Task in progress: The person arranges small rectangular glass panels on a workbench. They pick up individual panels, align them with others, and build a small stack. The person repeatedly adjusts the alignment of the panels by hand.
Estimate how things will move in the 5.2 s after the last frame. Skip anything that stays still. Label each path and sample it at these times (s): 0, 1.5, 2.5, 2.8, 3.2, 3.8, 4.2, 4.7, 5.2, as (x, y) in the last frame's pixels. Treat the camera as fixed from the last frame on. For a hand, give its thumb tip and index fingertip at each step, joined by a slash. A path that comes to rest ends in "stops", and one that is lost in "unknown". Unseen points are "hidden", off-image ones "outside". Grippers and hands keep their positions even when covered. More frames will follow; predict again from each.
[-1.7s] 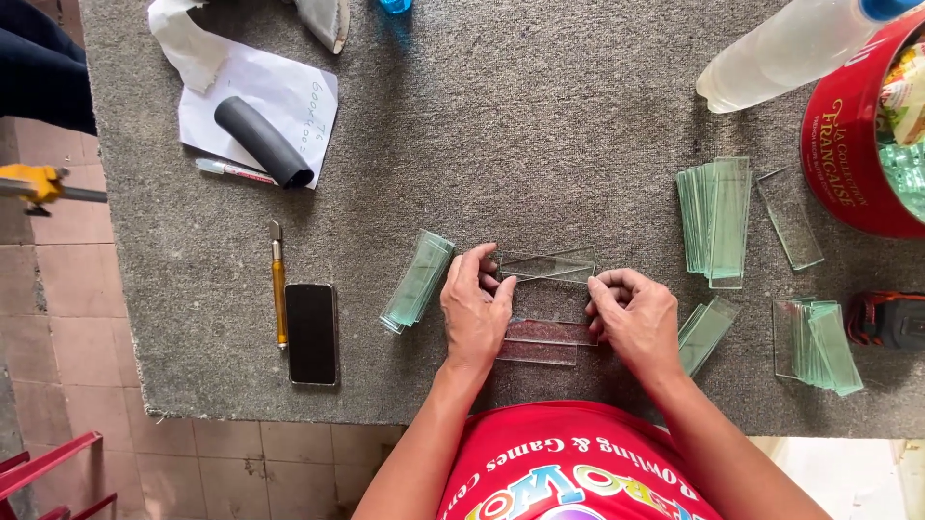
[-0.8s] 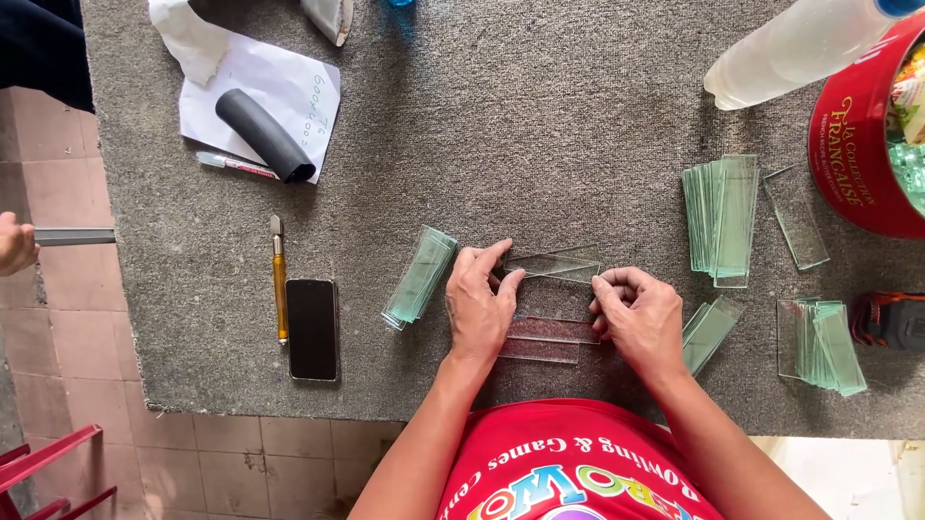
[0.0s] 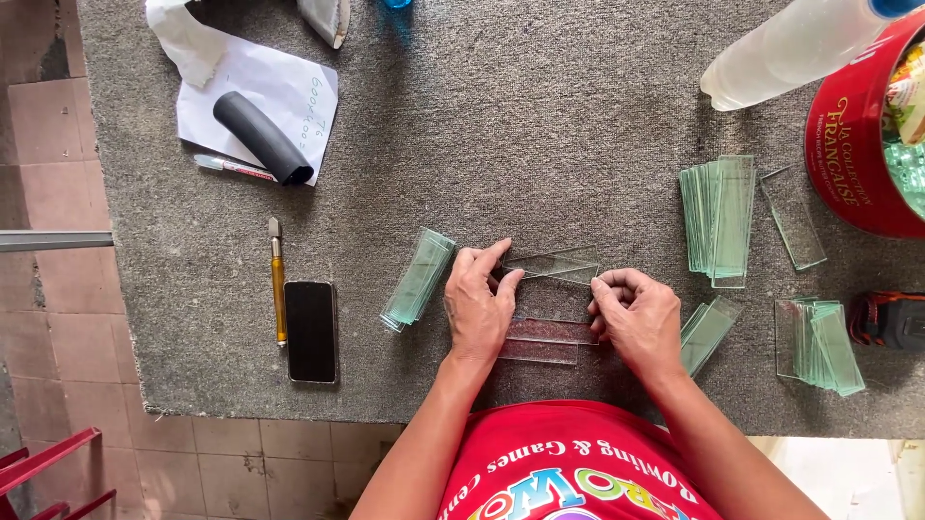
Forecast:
right hand: (596, 282)/(593, 288) (613, 270)/(606, 270) (599, 274)/(595, 280) stops

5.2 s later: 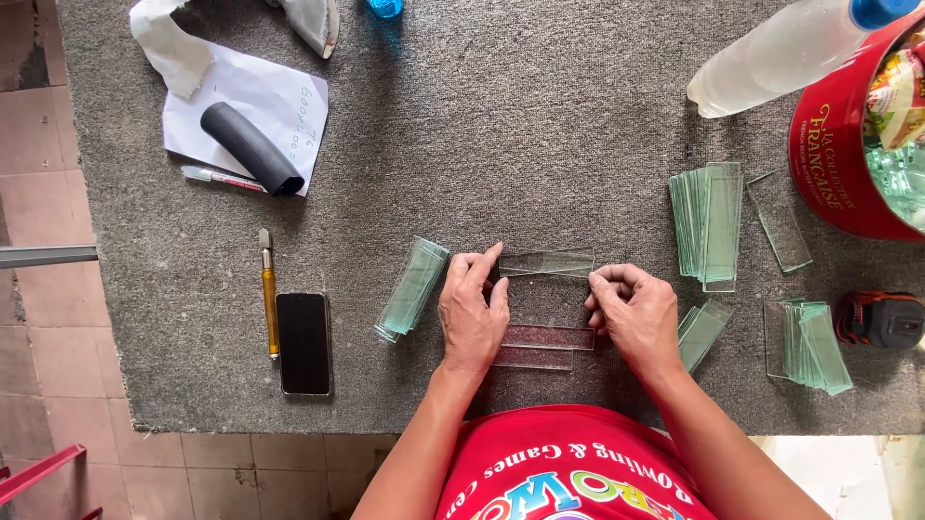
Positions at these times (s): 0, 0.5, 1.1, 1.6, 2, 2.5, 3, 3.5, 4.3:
small rectangular glass panel: (546, 264) (547, 264) (547, 262) (546, 263) (546, 283) (546, 283) (546, 283) (546, 283) hidden
small rectangular glass panel: (549, 338) (549, 338) (549, 338) (549, 338) (549, 338) (547, 322) (545, 306) (543, 290) (550, 263)
left hand: (503, 284)/(501, 248) (504, 283)/(500, 247) (502, 283)/(499, 248) (501, 284)/(495, 248) (498, 323)/(491, 287) (505, 324)/(505, 316) (492, 328)/(495, 334) (500, 282)/(503, 255) (500, 262)/(507, 242)
right hand: (594, 277)/(590, 281) (594, 277)/(590, 281) (594, 276)/(591, 281) (594, 277)/(590, 281) (603, 312)/(608, 301) (607, 324)/(614, 290) (604, 352)/(614, 364) (580, 311)/(581, 304) (588, 286)/(582, 292)

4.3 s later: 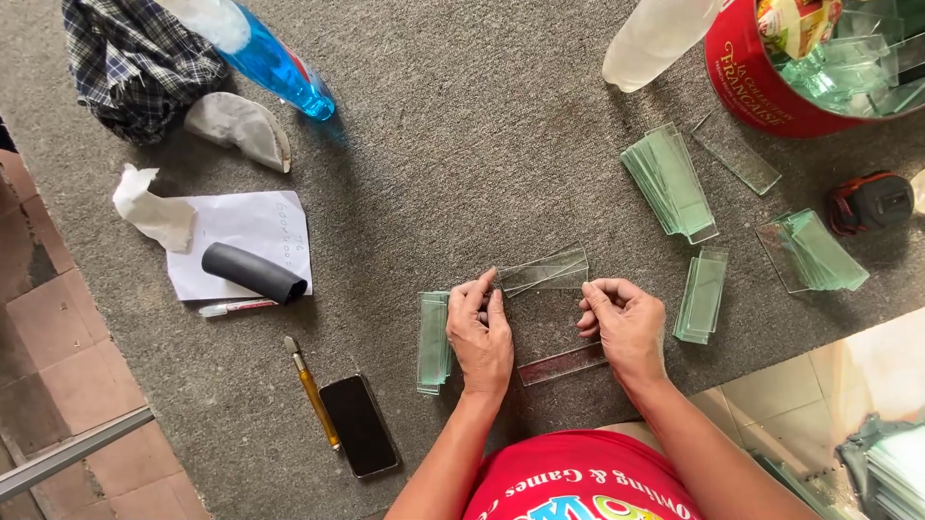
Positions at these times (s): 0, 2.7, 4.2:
left hand: (497, 293)/(496, 272) (484, 252)/(481, 238) (490, 275)/(505, 265)
right hand: (585, 283)/(583, 289) (577, 243)/(571, 246) (599, 272)/(594, 276)

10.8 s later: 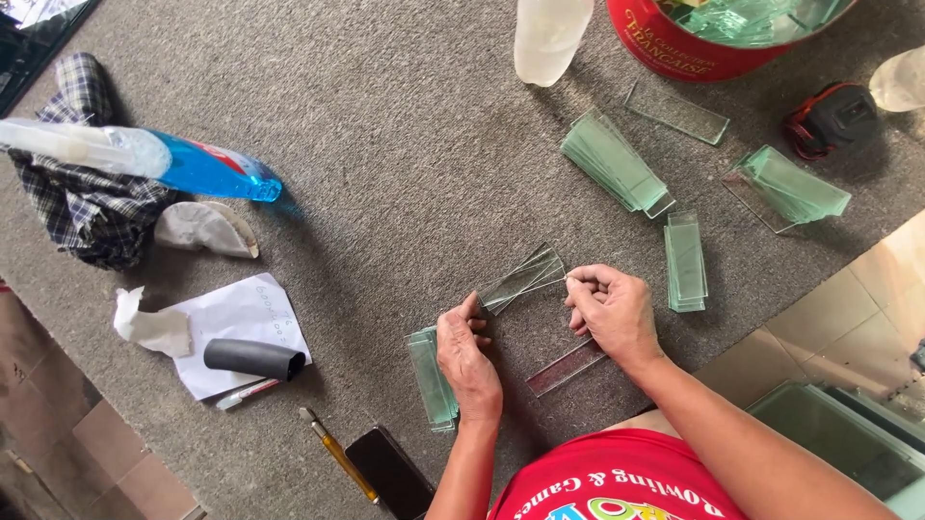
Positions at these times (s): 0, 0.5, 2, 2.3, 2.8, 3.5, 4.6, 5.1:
small rectangular glass panel: (565, 367) (565, 367) (565, 367) (565, 367) (565, 367) (567, 368) (538, 314) (521, 289)
left hand: (448, 315)/(471, 293) (448, 316)/(472, 295) (448, 316)/(471, 293) (450, 315)/(472, 292) (449, 315)/(472, 292) (550, 391)/(515, 349) (491, 330)/(483, 324) (473, 318)/(469, 294)
right hand: (569, 283)/(566, 280) (568, 283)/(565, 281) (568, 283)/(566, 279) (568, 283)/(566, 279) (568, 284)/(566, 280) (603, 372)/(589, 332) (582, 316)/(577, 315) (565, 295)/(561, 297)

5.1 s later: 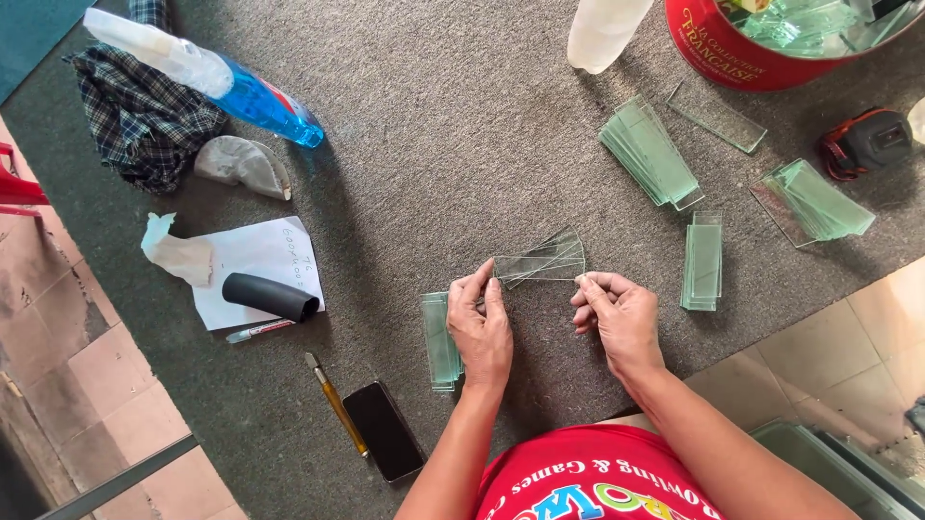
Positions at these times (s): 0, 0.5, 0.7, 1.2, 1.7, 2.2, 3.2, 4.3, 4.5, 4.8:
left hand: (491, 284)/(490, 262) (485, 282)/(485, 259) (489, 283)/(489, 260) (490, 282)/(491, 260) (493, 288)/(497, 277) (440, 271)/(437, 278) (500, 281)/(498, 258) stops

